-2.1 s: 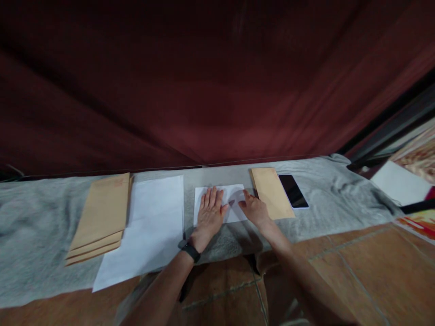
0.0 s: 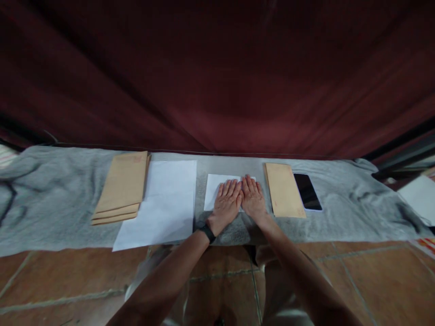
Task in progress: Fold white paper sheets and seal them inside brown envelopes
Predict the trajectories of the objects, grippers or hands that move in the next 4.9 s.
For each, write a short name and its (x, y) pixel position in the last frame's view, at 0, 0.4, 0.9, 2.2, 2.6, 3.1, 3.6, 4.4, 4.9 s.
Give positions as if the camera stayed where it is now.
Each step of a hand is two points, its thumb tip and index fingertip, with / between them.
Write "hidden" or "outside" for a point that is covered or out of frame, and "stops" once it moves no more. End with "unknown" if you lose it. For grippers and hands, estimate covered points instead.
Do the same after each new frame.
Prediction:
folded white paper sheet: (232, 193) (231, 194) (233, 194) (232, 194) (231, 193) (229, 193) (230, 195) (233, 182) (231, 193)
left hand: (239, 196)/(240, 183) (235, 197)/(236, 185) (225, 195)/(224, 182) (232, 194)/(234, 181) (230, 194)/(234, 181) (222, 191)/(219, 178) (223, 192)/(221, 180) (215, 184)/(210, 173) (214, 192)/(215, 174)
right hand: (242, 191)/(243, 180) (241, 191)/(244, 179) (245, 190)/(251, 179) (239, 191)/(243, 179) (236, 188)/(236, 178) (242, 185)/(245, 175) (239, 183)/(240, 176) (247, 182)/(249, 186) (251, 191)/(248, 192)

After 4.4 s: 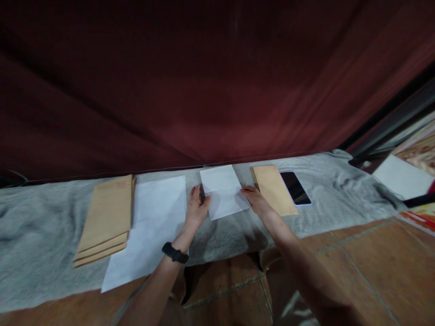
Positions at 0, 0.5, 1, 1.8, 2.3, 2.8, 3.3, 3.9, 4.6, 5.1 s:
folded white paper sheet: (224, 191) (223, 202) stops
left hand: (207, 197)/(200, 186) (206, 205)/(206, 187) (211, 208)/(208, 187) (209, 208)/(208, 195) (224, 200)/(217, 188) (220, 205)/(212, 191) (225, 235)/(227, 215) (218, 235)/(231, 221) (217, 231)/(227, 217) (216, 226)/(223, 218)
right hand: (237, 189)/(240, 193) (242, 198)/(240, 199) (216, 210)/(209, 203) (224, 192)/(223, 182) (226, 200)/(223, 189) (234, 199)/(234, 187) (236, 199)/(235, 187) (237, 199)/(235, 187) (252, 226)/(235, 216) (247, 239)/(233, 219)

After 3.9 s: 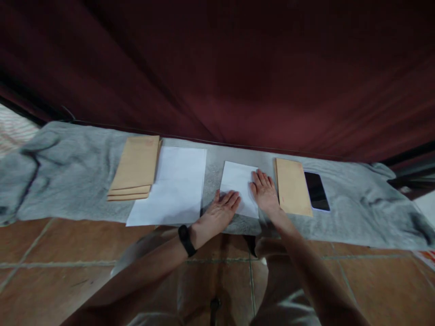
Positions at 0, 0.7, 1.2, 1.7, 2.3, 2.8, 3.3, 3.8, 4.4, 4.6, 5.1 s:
folded white paper sheet: (240, 188) (239, 187) (239, 186) (239, 185) (239, 181) stops
left hand: (228, 211)/(242, 203) (228, 208)/(240, 199) (228, 203)/(235, 198) (225, 195)/(222, 199) (223, 183)/(219, 189) (226, 180)/(222, 185) (223, 179)/(221, 184) (223, 178)/(222, 182) (222, 178)/(221, 179) stops
right hand: (252, 185)/(253, 173) (261, 214)/(247, 199) (254, 223)/(245, 202) unknown

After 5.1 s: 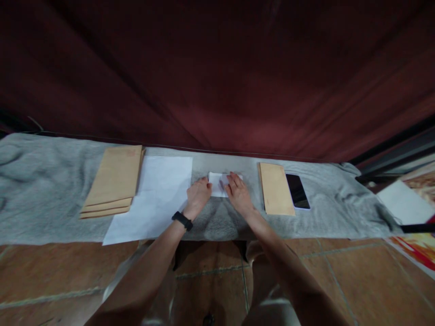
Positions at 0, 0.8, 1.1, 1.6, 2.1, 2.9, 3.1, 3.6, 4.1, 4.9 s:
left hand: (209, 184)/(207, 185) (209, 184)/(206, 183) (210, 183)/(208, 178) (223, 191)/(223, 179) (222, 193)/(222, 180) (217, 191)/(219, 179) (216, 189)/(215, 177) (218, 189)/(214, 175) (222, 188)/(219, 176) (220, 191)/(223, 179)
right hand: (227, 187)/(227, 178) (224, 190)/(226, 178) (224, 189)/(226, 178) (227, 190)/(225, 179) (236, 189)/(237, 178) (221, 189)/(221, 178) (222, 189)/(224, 178) (230, 189)/(235, 177) (234, 189)/(239, 177) (221, 189)/(222, 178)

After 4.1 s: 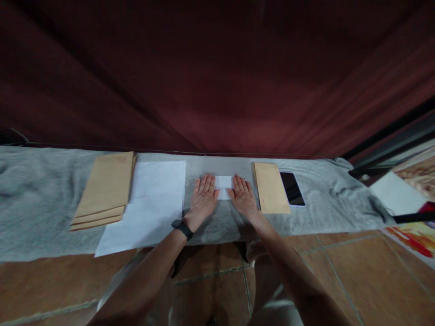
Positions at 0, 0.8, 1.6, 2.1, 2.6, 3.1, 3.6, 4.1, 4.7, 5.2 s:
folded white paper sheet: (222, 187) (219, 187) (219, 188) (219, 188) (220, 187) (220, 187) (228, 177) (219, 189) stops
left hand: (217, 191)/(213, 178) (215, 194)/(218, 181) (214, 190)/(210, 178) (211, 190)/(205, 177) (207, 188)/(204, 176) (207, 187)/(202, 175) (216, 183)/(210, 175) (206, 186)/(206, 169) (214, 188)/(215, 176) (224, 198)/(224, 186)
right hand: (229, 190)/(234, 178) (215, 192)/(217, 180) (223, 190)/(227, 178) (232, 189)/(235, 177) (216, 201)/(218, 186) (215, 200)/(218, 185) (233, 177)/(227, 175) unknown

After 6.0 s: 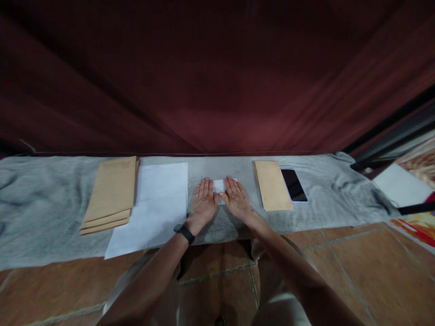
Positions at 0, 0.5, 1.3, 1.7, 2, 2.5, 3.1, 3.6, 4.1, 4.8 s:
left hand: (216, 196)/(211, 182) (216, 196)/(208, 182) (214, 198)/(209, 184) (213, 197)/(209, 184) (217, 199)/(213, 184) (236, 219)/(227, 197) (232, 216)/(226, 197) (221, 205)/(220, 190) (217, 198)/(214, 185) (217, 196)/(214, 184)
right hand: (222, 194)/(225, 181) (232, 193)/(234, 180) (221, 200)/(219, 187) (225, 197)/(226, 183) (227, 197)/(227, 183) (230, 197)/(228, 184) (238, 191)/(239, 179) (220, 197)/(219, 185) (222, 195)/(223, 183) (224, 195)/(227, 183)

